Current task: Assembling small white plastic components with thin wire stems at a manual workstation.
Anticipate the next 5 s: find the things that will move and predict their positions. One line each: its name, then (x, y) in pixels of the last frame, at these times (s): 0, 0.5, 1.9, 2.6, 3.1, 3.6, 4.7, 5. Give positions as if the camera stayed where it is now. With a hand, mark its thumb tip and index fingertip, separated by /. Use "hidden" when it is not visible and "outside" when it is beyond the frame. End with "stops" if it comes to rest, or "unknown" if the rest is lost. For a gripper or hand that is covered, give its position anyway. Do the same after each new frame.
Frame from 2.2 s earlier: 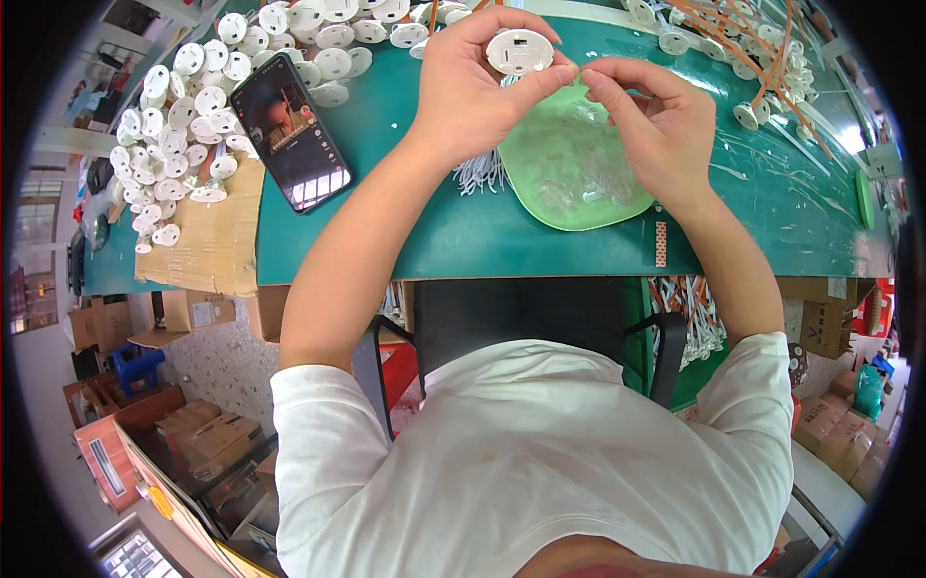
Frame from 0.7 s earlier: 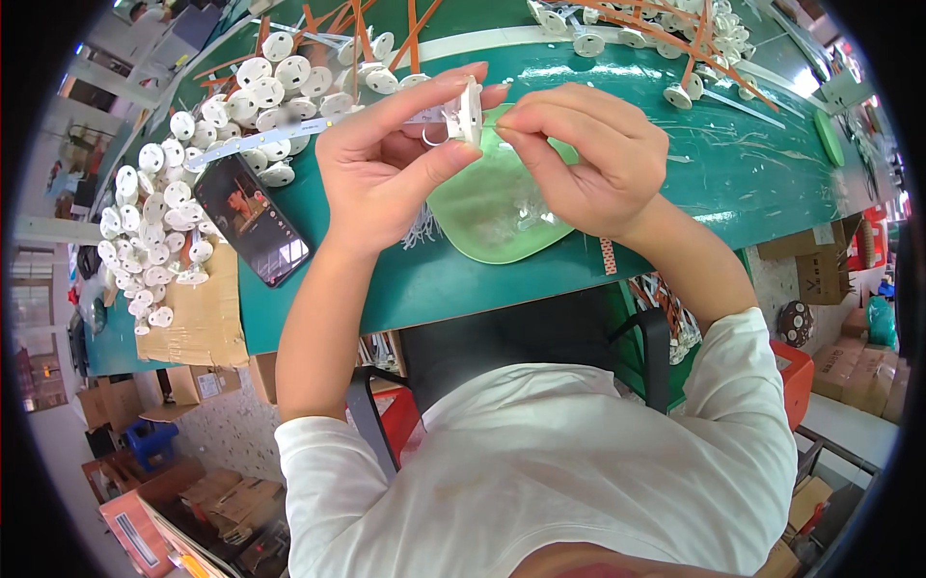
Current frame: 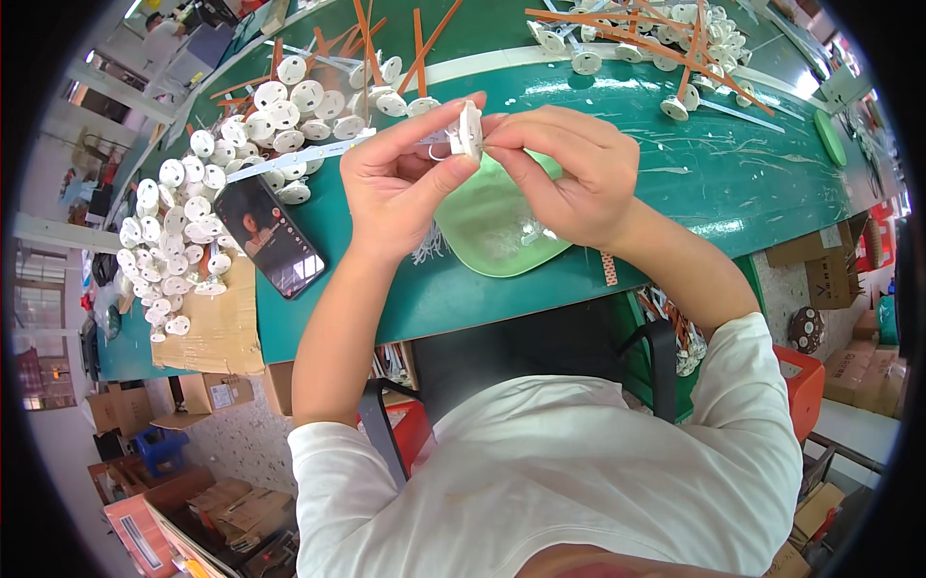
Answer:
white round base with LED strip: (469, 131) (384, 101) (383, 122) stops
white round base with LED strip: hidden hidden (473, 89) (464, 118) (472, 156) (467, 137) (483, 153) (497, 149)
left hand: (469, 159)/(461, 97) (392, 110)/(386, 72) (474, 146)/(450, 82) (469, 136)/(460, 96) (483, 158)/(487, 115) (472, 149)/(449, 101) (462, 155)/(491, 97) (476, 160)/(507, 136)
right hand: (499, 145)/(497, 133) (636, 230)/(472, 162) (486, 110)/(475, 75) (493, 123)/(481, 105) (474, 158)/(463, 136) (492, 146)/(489, 127) (500, 137)/(485, 127) (502, 132)/(490, 130)

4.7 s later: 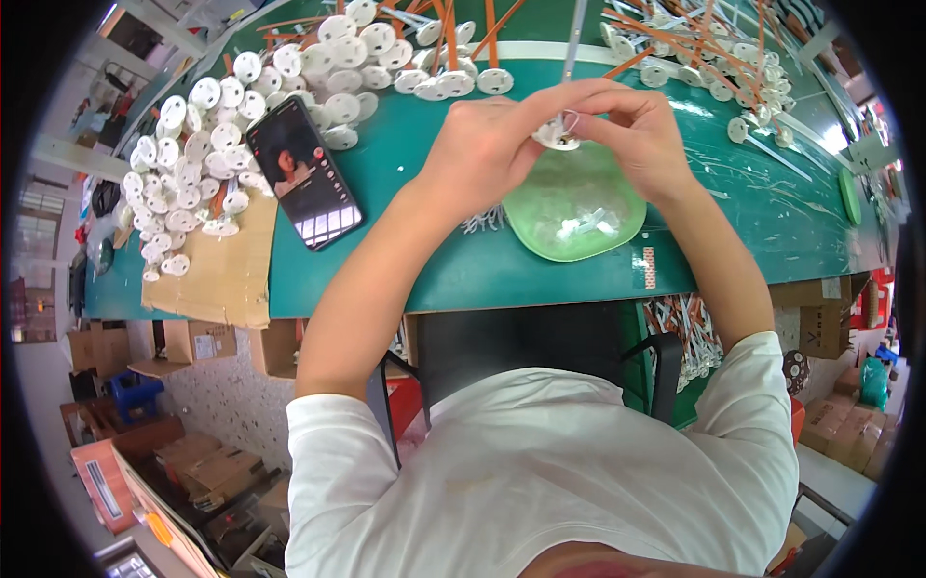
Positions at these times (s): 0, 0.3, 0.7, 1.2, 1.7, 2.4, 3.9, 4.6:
white round base with LED strip: (557, 136) (569, 135) (520, 83) (537, 104) (536, 102) (531, 107) (508, 88) (557, 114)
thin metal pin: hidden hidden hidden hidden hidden (561, 139) (560, 116) (595, 95)
left hand: (533, 133)/(586, 84) (545, 141)/(587, 125) (540, 95)/(547, 77) (550, 110)/(552, 96) (551, 109)/(552, 95) (558, 136)/(545, 99) (550, 117)/(528, 77) (556, 104)/(573, 83)
right hand: (574, 125)/(562, 112) (575, 121)/(564, 116) (574, 130)/(580, 120) (577, 211)/(565, 199) (568, 203)/(561, 195) (568, 144)/(585, 120) (569, 125)/(567, 123) (610, 94)/(600, 84)

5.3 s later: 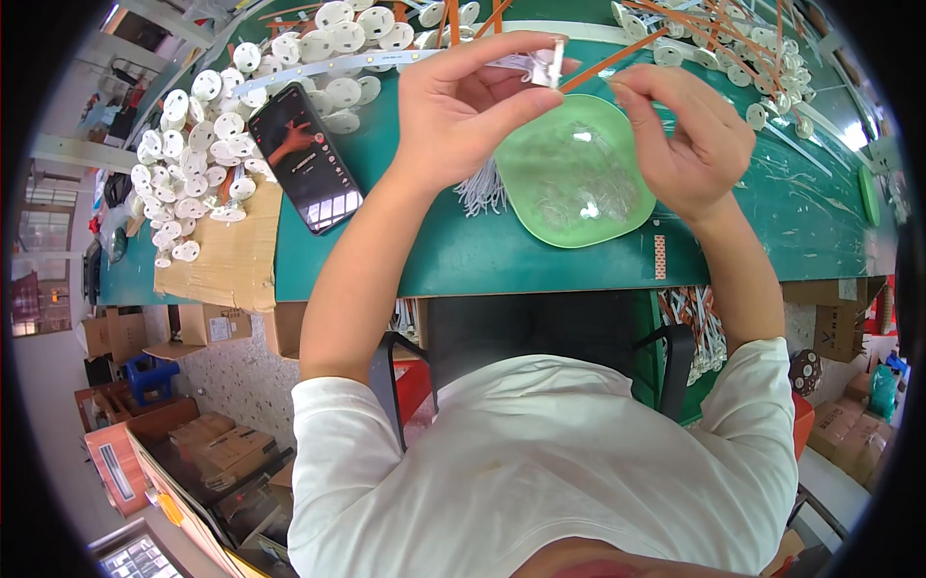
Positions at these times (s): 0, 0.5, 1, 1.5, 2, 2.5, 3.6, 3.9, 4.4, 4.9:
white round base with LED strip: (551, 65) (580, 84) (575, 91) (578, 86) (453, 43) (458, 40) (489, 59) (468, 56) (468, 56) hidden
white round base with LED strip: hidden hidden hidden hidden hidden hidden hidden (654, 55) (522, 110) (561, 93)
thin metal pin: (605, 78) (566, 103) (559, 109) (574, 100) hidden hidden hidden hidden hidden hidden
left hand: (548, 99)/(549, 36) (534, 117)/(546, 56) (546, 127)/(552, 64) (554, 111)/(569, 68) (459, 41)/(461, 31) (469, 50)/(465, 17) (458, 64)/(470, 51) (494, 76)/(496, 31) (550, 112)/(557, 83) (539, 75)/(556, 61)
right hand: (620, 82)/(627, 77) (589, 109)/(593, 100) (583, 116)/(578, 102) (583, 106)/(584, 98) (619, 41)/(631, 42) (602, 56)/(613, 48) (629, 62)/(620, 47) (706, 25)/(711, 26) (676, 17)/(668, 13) (572, 105)/(565, 76)

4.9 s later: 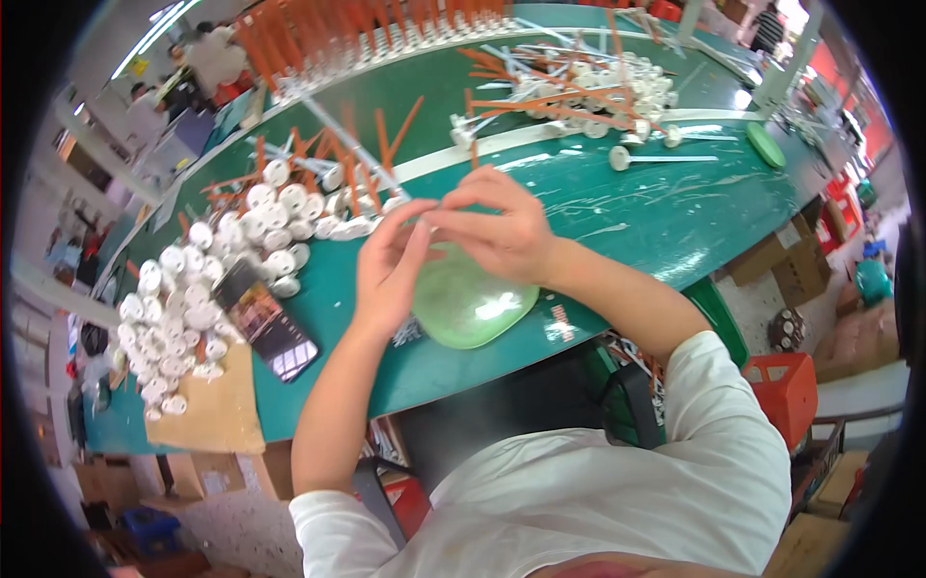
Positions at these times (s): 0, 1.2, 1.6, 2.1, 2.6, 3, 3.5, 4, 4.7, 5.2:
white round base with LED strip: (433, 231) (428, 250) (423, 245) (386, 232) (418, 260) (392, 250) (366, 253) (388, 246) (417, 232) (422, 238)
thin metal pin: hidden hidden hidden hidden hidden hidden (408, 241) (425, 240) (432, 240) (433, 239)
left hand: (413, 223)/(426, 204) (409, 254)/(433, 218) (405, 247)/(427, 216) (399, 227)/(403, 208) (424, 255)/(432, 235) (404, 247)/(403, 223) (395, 250)/(370, 218) (419, 249)/(398, 218) (423, 256)/(415, 201) (426, 264)/(418, 215)
right hand: (444, 237)/(427, 221) (447, 244)/(439, 231) (443, 239)/(435, 230) (441, 291)/(433, 272) (451, 315)/(445, 306) (436, 292)/(439, 281) (421, 247)/(418, 245) (438, 243)/(433, 239) (451, 236)/(453, 233) (443, 246)/(440, 241)

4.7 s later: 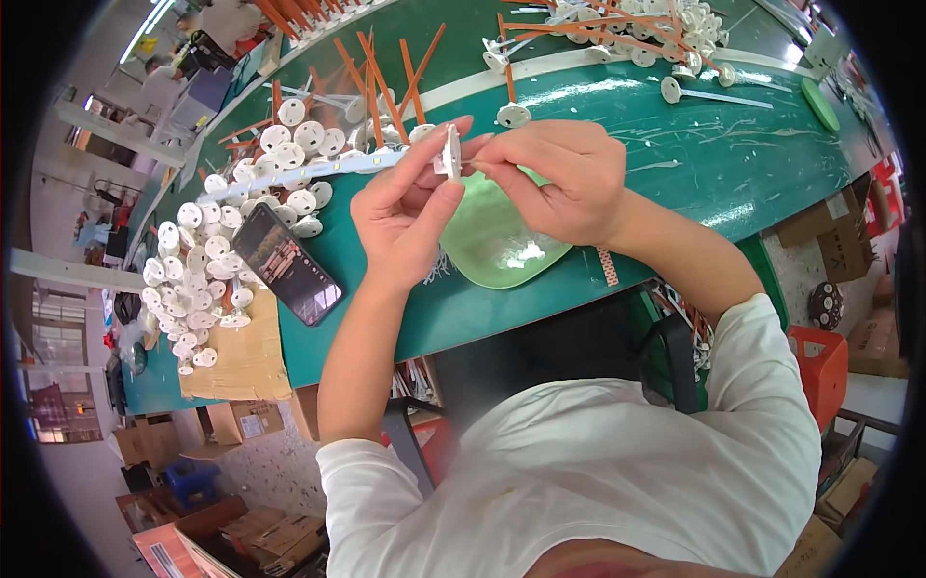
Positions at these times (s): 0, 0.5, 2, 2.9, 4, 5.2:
white round base with LED strip: (450, 153) (458, 160) (408, 160) (408, 160) hidden hidden
white round base with LED strip: (512, 116) (512, 116) (499, 68) (459, 194) (436, 177) (423, 160)
left hand: (458, 181)/(447, 119) (462, 190)/(452, 135) (444, 146)/(412, 103) (483, 205)/(482, 150) (454, 182)/(449, 145) (464, 169)/(437, 129)
right hand: (491, 158)/(492, 154) (481, 169)/(476, 163) (511, 76)/(509, 51) (477, 191)/(454, 170) (476, 179)/(457, 168) (471, 154)/(470, 125)

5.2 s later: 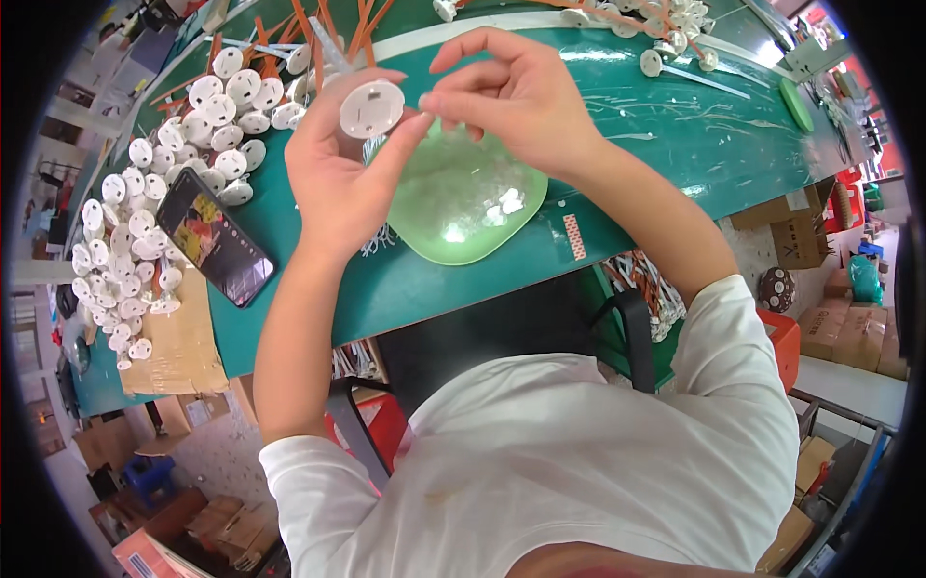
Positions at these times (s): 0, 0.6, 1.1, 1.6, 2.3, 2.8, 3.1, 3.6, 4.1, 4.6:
white round base with LED strip: (370, 110) (358, 110) (354, 105) (399, 97) (410, 102) (411, 100) (415, 103) (353, 85) (317, 99) (309, 101)
thin metal pin: (427, 110) (425, 120) (425, 116) (457, 115) (430, 122) (434, 109) (434, 117) hidden hidden hidden
left hand: (419, 123)/(390, 76) (412, 126)/(387, 82) (389, 127)/(368, 74) (397, 127)/(388, 50) (390, 140)/(372, 65) (414, 129)/(394, 52) (422, 134)/(402, 56) (361, 90)/(371, 47) (321, 87)/(306, 60) (347, 81)/(318, 52)
right hand: (429, 105)/(430, 73) (435, 121)/(425, 118) (440, 110)/(433, 111) (477, 125)/(476, 103) (445, 118)/(441, 109) (451, 112)/(447, 100) (456, 112)/(447, 105) (467, 70)/(468, 39) (456, 51)/(481, 52) (439, 5)/outside

